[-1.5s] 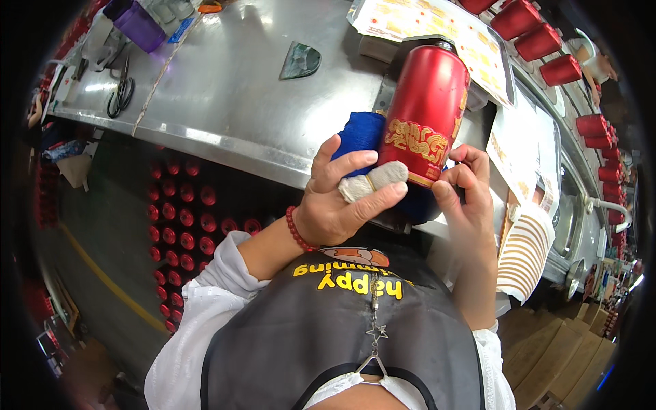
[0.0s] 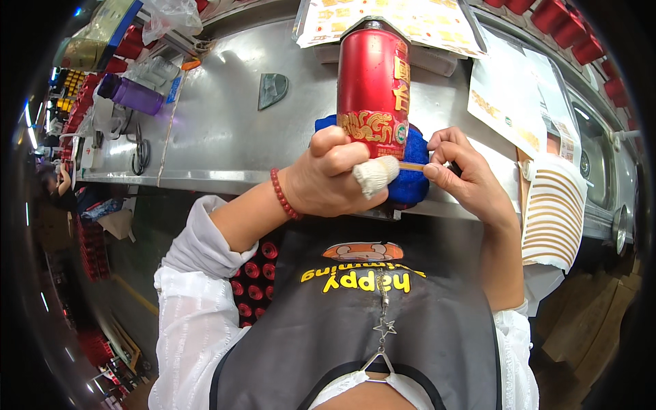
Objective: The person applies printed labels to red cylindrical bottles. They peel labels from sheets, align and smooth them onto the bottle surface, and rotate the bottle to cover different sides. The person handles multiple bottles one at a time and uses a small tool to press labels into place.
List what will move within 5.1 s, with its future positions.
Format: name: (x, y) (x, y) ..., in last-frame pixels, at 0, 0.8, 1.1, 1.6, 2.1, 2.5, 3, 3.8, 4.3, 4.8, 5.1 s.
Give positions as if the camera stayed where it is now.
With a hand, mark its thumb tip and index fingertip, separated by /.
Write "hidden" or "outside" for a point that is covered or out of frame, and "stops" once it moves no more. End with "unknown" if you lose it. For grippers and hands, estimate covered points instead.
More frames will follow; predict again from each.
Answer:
green scraper tool: (453, 168) (455, 169) (452, 166) (451, 165) (447, 164) (442, 163) (437, 163) (435, 174) (422, 176) stops
thin gold strip label: (408, 166) (406, 166) (399, 163) (404, 164) (408, 163) (401, 162) (394, 162) (373, 162) (386, 163) (388, 164) (357, 160)
left hand: (369, 179)/(383, 185) (362, 181)/(373, 190) (357, 182)/(369, 189) (362, 181)/(373, 188) (369, 177)/(384, 186) (364, 181)/(374, 188) (358, 184)/(367, 187) (365, 169)/(338, 109) (382, 159)/(341, 90) (383, 159)/(338, 83) (388, 153)/(349, 72)
right hand: (425, 173)/(437, 172) (425, 173)/(440, 173) (424, 173)/(438, 171) (422, 170)/(437, 171) (418, 168)/(434, 167) (413, 167)/(430, 167) (409, 166)/(425, 166) (409, 176)/(418, 167) (401, 175)/(412, 167) stops

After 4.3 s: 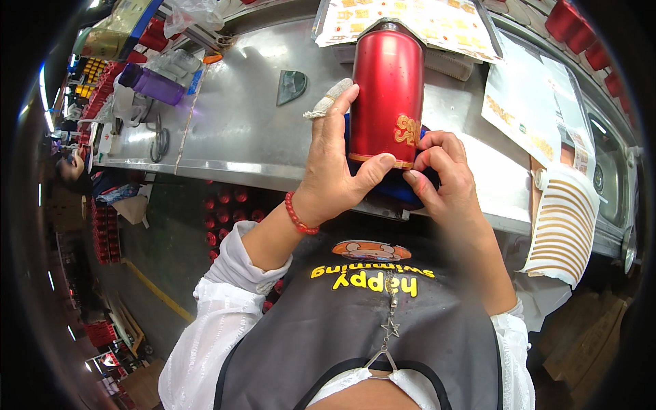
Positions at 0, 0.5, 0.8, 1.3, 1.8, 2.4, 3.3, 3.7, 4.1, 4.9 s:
red bottle: (387, 97) (388, 96) (390, 96) (387, 97) (388, 95) (386, 95) (387, 93) (383, 95) (383, 95) (369, 104)
green scraper tool: (432, 177) (430, 176) (430, 176) (429, 177) (427, 178) (428, 179) (412, 170) (416, 173) (415, 176) hidden
thin gold strip label: (396, 163) (397, 164) (367, 159) (394, 165) (393, 164) (390, 163) (374, 160) (373, 162) (368, 161) (363, 178)
left hand: (392, 158)/(354, 89) (393, 159)/(351, 83) (397, 153)/(361, 72) (385, 156)/(349, 81) (367, 171)/(377, 163) (352, 168)/(370, 155) (382, 165)/(363, 108) (377, 165)/(358, 108) (370, 164)/(347, 111) (352, 169)/(333, 127)
right hand: (410, 175)/(422, 169) (409, 175)/(421, 168) (408, 174)/(421, 167) (409, 175)/(423, 170) (405, 174)/(420, 168) (409, 177)/(421, 169) (413, 152)/(417, 138) (417, 159)/(419, 147) (417, 161)/(418, 148) (570, 110)/(558, 93)

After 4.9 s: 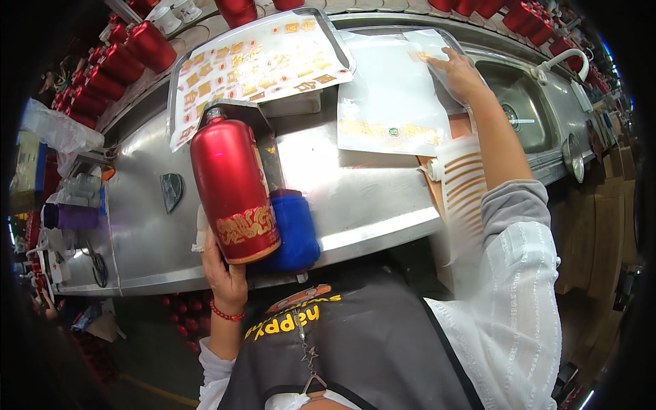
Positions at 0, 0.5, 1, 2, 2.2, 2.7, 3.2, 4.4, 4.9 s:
red bottle: (234, 187) (236, 194) (249, 181) (236, 191) (245, 185) (238, 186) stops
thin gold strip label: (255, 256) (258, 266) (272, 248) (259, 256) (266, 253) (259, 255) stops
square gold seal label: (422, 56) (471, 78) (423, 63) (242, 179) (253, 171) (241, 173) (240, 170) (236, 166) (235, 168)
left hand: (240, 257)/(214, 221) (241, 266)/(214, 228) (274, 246)/(220, 200) (234, 208)/(201, 156) (236, 174)/(208, 141) (231, 171)/(209, 138) (233, 176)/(207, 139) (214, 160)/(210, 130) (222, 171)/(205, 134)
right hand: (453, 72)/(435, 61) (479, 78)/(484, 80) (431, 56)/(438, 56) (236, 158)/(241, 146) (258, 133)/(239, 122) (254, 191)/(239, 152) (258, 196)/(244, 154) (269, 194)/(237, 161) (272, 193)/(240, 158)

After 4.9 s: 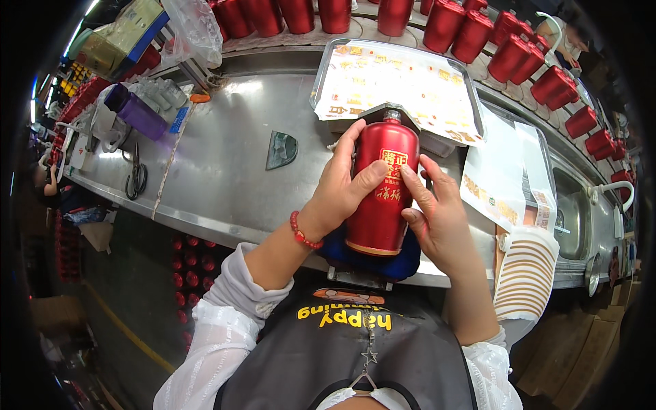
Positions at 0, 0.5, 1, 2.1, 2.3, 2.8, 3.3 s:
red bottle: (382, 184) (383, 186) (385, 187) (387, 187) (384, 185) (381, 194) (305, 217)
green scraper tool: hidden (386, 210) (429, 192) (425, 168) (420, 204) (416, 198) (450, 184)
thin gold strip label: (372, 250) (374, 250) (375, 247) (377, 249) (374, 249) (374, 255) (353, 279)
square gold seal label: (392, 172) (395, 173) (397, 167) (401, 174) (397, 172) (399, 169) (309, 193)
left hand: (384, 168)/(366, 125) (366, 165)/(353, 122) (388, 148)/(376, 123) (376, 248)/(358, 186) (347, 166)/(360, 145) (400, 120)/(398, 128) (211, 153)/(242, 149)
right hand: (409, 209)/(410, 168) (395, 226)/(396, 214) (423, 177)/(428, 171) (412, 189)/(412, 179) (422, 211)/(428, 201) (408, 201)/(411, 190) (463, 172)/(457, 154)

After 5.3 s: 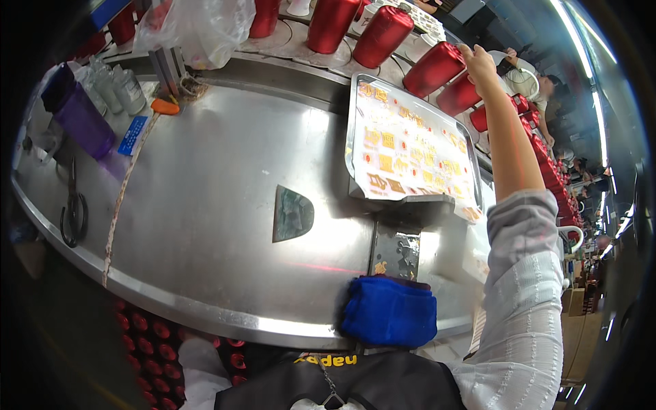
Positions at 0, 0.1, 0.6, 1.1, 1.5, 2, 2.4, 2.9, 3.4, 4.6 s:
red bottle: (434, 70) (430, 69) (493, 97) (433, 284) (394, 243) (390, 261) (394, 266) (392, 253) (395, 250) (391, 255)
green scraper tool: hidden hidden hidden (496, 270) (448, 254) hidden hidden hidden (521, 271) (463, 234)
gold two-character label: hidden hidden hidden hidden hidden hidden hidden (481, 201) (486, 275) (432, 255)
left hand: (192, 299)/(183, 294) (194, 313)/(185, 306) (250, 357)/(248, 348) (499, 284)/(484, 240) (434, 223)/(431, 220) (412, 235)/(399, 207) (416, 243)/(395, 209) (393, 319)/(401, 265) (406, 316)/(415, 258) (432, 269)/(395, 210)
right hand: (461, 44)/(471, 48) (452, 46)/(461, 50) (516, 77)/(518, 76) (510, 225)/(486, 218) (461, 222)/(438, 212) (431, 119)/(431, 107) (429, 105)/(433, 101) (491, 186)/(496, 183) (495, 269)/(499, 264) (442, 231)/(448, 228)

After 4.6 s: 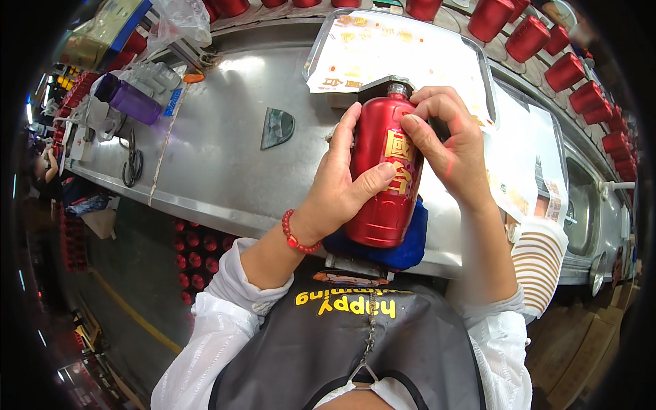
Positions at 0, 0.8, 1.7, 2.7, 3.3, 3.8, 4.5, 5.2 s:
green scraper tool: (439, 128) (437, 127) (436, 125) hidden (428, 179) (427, 179) (426, 179) (419, 100)
left hand: (389, 164)/(360, 111) (386, 163)/(359, 110) (387, 169)/(357, 110) (381, 161)/(358, 110) (386, 145)/(361, 97) (386, 129)/(371, 97) (389, 114)/(378, 91) (397, 191)/(417, 150)
right hand: (403, 122)/(417, 121) (402, 119)/(416, 121) (402, 119)/(417, 120) (420, 165)/(426, 128) (402, 183)/(422, 131) (398, 184)/(422, 132) (398, 184)/(421, 132) (404, 94)/(403, 84)

